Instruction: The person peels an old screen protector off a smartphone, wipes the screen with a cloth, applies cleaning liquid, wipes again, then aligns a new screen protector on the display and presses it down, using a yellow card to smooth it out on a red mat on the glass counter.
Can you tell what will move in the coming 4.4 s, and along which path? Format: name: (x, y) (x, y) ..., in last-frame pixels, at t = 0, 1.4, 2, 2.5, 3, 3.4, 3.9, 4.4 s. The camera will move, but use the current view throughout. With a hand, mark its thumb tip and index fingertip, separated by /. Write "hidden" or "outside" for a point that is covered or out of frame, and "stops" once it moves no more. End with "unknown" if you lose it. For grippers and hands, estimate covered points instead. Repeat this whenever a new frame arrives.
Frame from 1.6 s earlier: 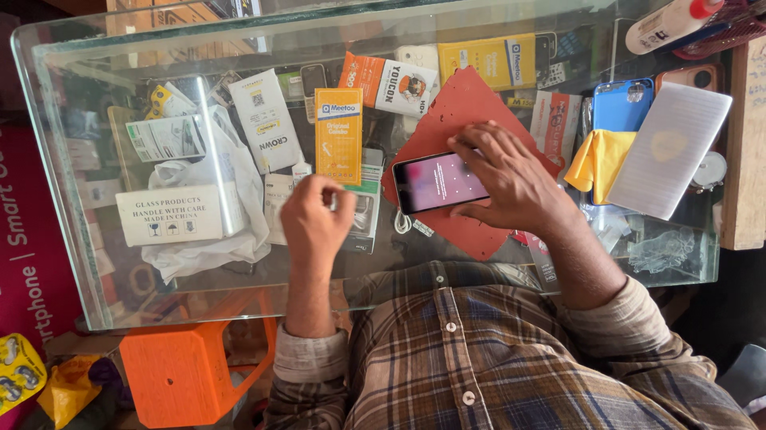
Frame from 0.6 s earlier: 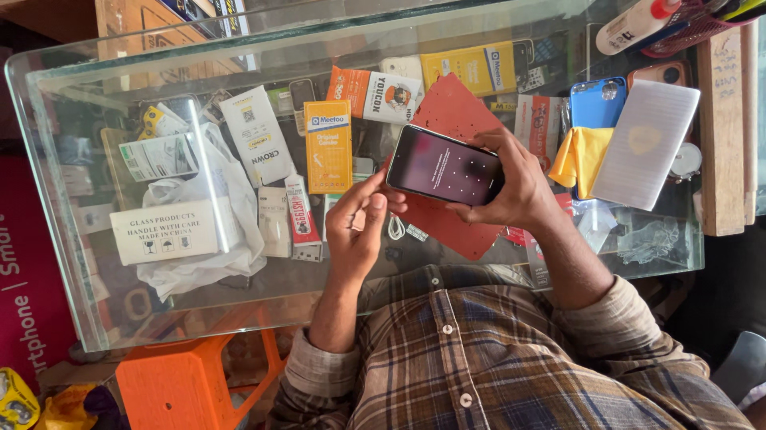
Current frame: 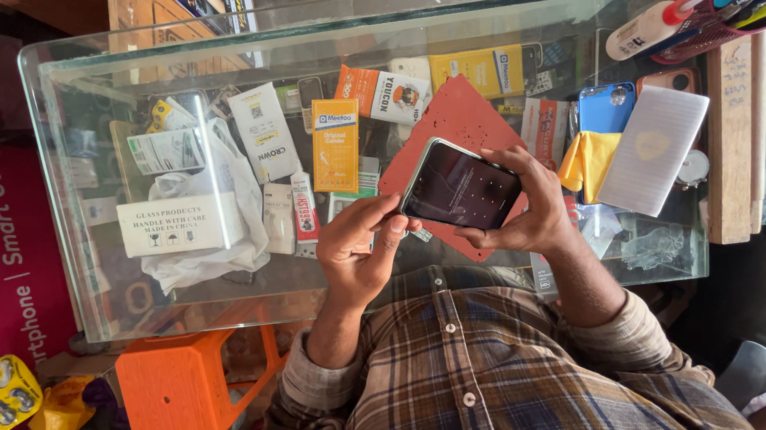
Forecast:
black smartphone: (462, 186) (460, 196) (456, 183) (448, 188) (448, 190) (446, 191) (474, 211) (482, 217)
left hand: (402, 221)/(396, 196) (383, 211)/(393, 194) (394, 200)/(385, 192) (385, 196)/(377, 193) (384, 197)/(380, 194) (374, 196)/(372, 198) (418, 243)/(421, 233) (428, 256)/(428, 241)
right hand: (462, 230)/(494, 154) (458, 241)/(487, 161) (464, 213)/(482, 152) (453, 221)/(469, 159) (452, 228)/(468, 160) (454, 226)/(471, 162) (472, 247)/(492, 173) (478, 246)/(505, 174)

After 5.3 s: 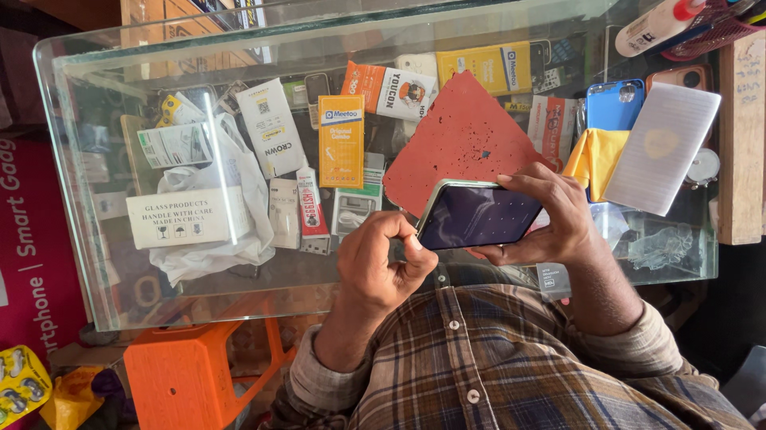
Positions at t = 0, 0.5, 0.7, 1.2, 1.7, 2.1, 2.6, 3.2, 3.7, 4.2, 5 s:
black smartphone: (480, 215) (473, 212) (471, 214) (478, 222) (473, 227) (470, 243) (497, 221) (478, 188) (449, 173) (475, 177) (475, 177)
red mat: (464, 158) (464, 158) (464, 158) (464, 158) (464, 158) (464, 158) (464, 158) (464, 158) (481, 139) stops
yellow cloth: (596, 160) (596, 160) (596, 160) (596, 160) (596, 160) (596, 160) (596, 160) (596, 160) (596, 160) (588, 157) (446, 192)
left hand: (420, 230)/(405, 232) (408, 221)/(397, 218) (401, 219)/(387, 214) (398, 245)/(397, 232) (394, 245)/(385, 250) (367, 226)/(363, 231) (377, 208)/(363, 168) (419, 211)/(408, 195) (411, 192)/(376, 156) (418, 217)/(391, 193) (421, 189)/(415, 173)
right hand: (475, 240)/(510, 180) (472, 240)/(498, 175) (469, 239)/(495, 175) (481, 249)/(504, 183) (483, 252)/(489, 187) (489, 265)/(485, 203) (497, 259)/(522, 184) (476, 223)/(506, 160) (454, 207)/(465, 143) (551, 166)/(578, 148) (604, 130)/(616, 111)

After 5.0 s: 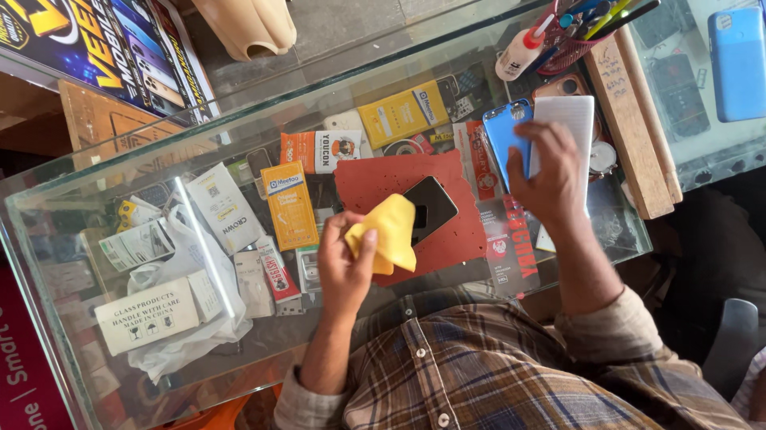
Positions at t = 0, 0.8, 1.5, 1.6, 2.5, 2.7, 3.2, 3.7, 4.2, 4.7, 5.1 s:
black smartphone: (421, 213) (421, 213) (421, 213) (421, 213) (421, 213) (421, 213) (421, 213) (421, 213) (404, 219) stops
yellow cloth: (385, 234) (336, 247) (342, 232) (342, 232) (337, 229) (332, 231) (299, 239) (363, 242) (478, 221) (460, 203) (450, 192)
white squeeze bottle with red cap: (522, 54) (509, 82) (400, 235) (399, 235) (407, 226) (420, 202) (456, 80) (446, 83) stops
left hand: (370, 233)/(362, 220) (328, 247)/(315, 240) (328, 237)/(330, 216) (328, 237)/(331, 217) (322, 235)/(324, 214) (315, 236)/(316, 215) (282, 248)/(281, 225) (342, 244)/(347, 226) (437, 256)/(411, 226) (445, 229)/(447, 199) (444, 227)/(447, 200)
right hand: (513, 144)/(516, 128) (494, 100)/(522, 64) (399, 248)/(390, 213) (398, 248)/(390, 216) (410, 238)/(407, 205) (421, 221)/(426, 182) (445, 89)/(471, 56) (407, 216)/(405, 191) (475, 203)/(478, 201) (461, 209)/(454, 194) (461, 200)/(448, 187)

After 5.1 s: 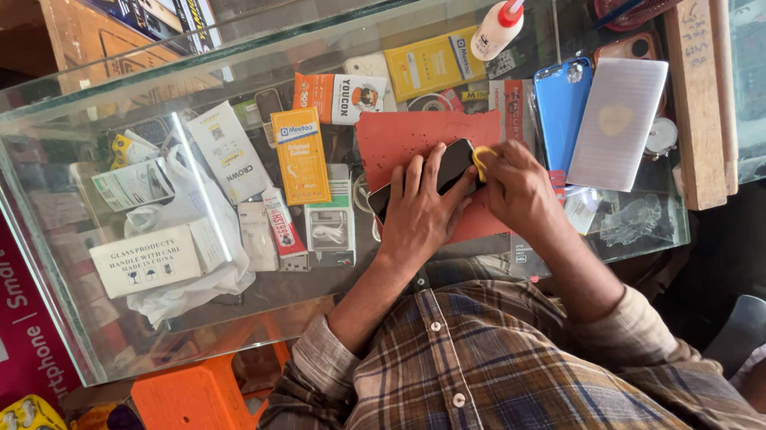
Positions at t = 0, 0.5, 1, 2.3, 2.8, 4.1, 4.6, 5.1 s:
black smartphone: (426, 180) (429, 178) (431, 172) (432, 174) (429, 188) (397, 198) (397, 200) (390, 201)
red mat: (425, 143) (425, 143) (425, 143) (425, 143) (441, 154) (426, 155) stops
yellow cloth: (483, 161) (490, 175) (479, 152) (471, 145) (506, 194) (459, 195) (438, 173) (440, 174)
left hand: (466, 197)/(474, 168) (466, 197)/(474, 167) (463, 198)/(471, 168) (461, 201)/(471, 170) (441, 214)/(465, 191) (452, 250)/(386, 162) stops
right hand: (489, 170)/(478, 154) (498, 184)/(482, 165) (484, 164)/(472, 144) (481, 163)/(461, 137) (511, 199)/(498, 183) (474, 211)/(450, 188) (460, 195)/(432, 170) (453, 190)/(431, 169)

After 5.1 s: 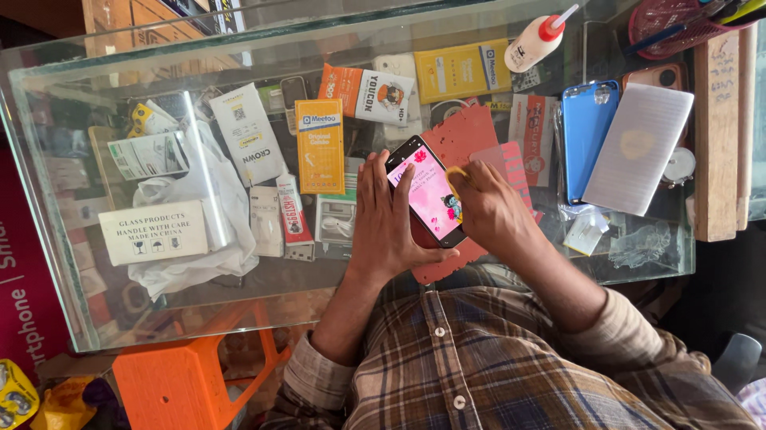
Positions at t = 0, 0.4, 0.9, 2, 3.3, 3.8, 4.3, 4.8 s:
yellow cloth: (456, 178) (446, 164) (433, 149) (444, 162) (460, 181) (470, 194) stops
left hand: (460, 254)/(406, 161) (460, 254)/(407, 161) (460, 254)/(407, 161) (459, 254)/(408, 160) (457, 253)/(406, 161) (458, 257)/(401, 158) (418, 243)/(451, 143) (423, 229)/(465, 148)
right hand: (467, 195)/(448, 173) (458, 181)/(440, 160) (448, 165)/(428, 144) (463, 188)/(440, 162) (477, 207)/(453, 178) (485, 220)/(464, 188) (488, 215)/(469, 187) (486, 213)/(468, 185)

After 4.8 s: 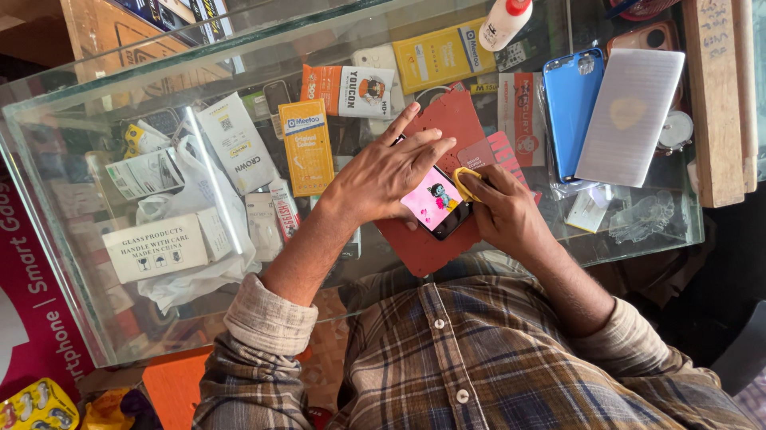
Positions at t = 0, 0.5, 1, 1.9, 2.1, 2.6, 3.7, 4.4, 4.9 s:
yellow cloth: (467, 183) (466, 182) (508, 163) (443, 175) (429, 164) (439, 176) (486, 186) (446, 175) (447, 174)
clear plastic film with red lettering: (488, 158) (488, 158) (516, 124) (557, 134) stops
left hand: (418, 221)/(451, 135) (419, 219)/(447, 142) (418, 230)/(422, 136) (423, 226)/(372, 151) (423, 226)/(375, 151) (426, 223)/(402, 156) stops
right hand: (480, 200)/(458, 173) (480, 200)/(459, 173) (515, 182)/(508, 154) (453, 199)/(429, 170) (444, 187)/(420, 160) (454, 204)/(429, 174) (502, 201)/(472, 178) (456, 196)/(436, 171) (461, 196)/(436, 170)

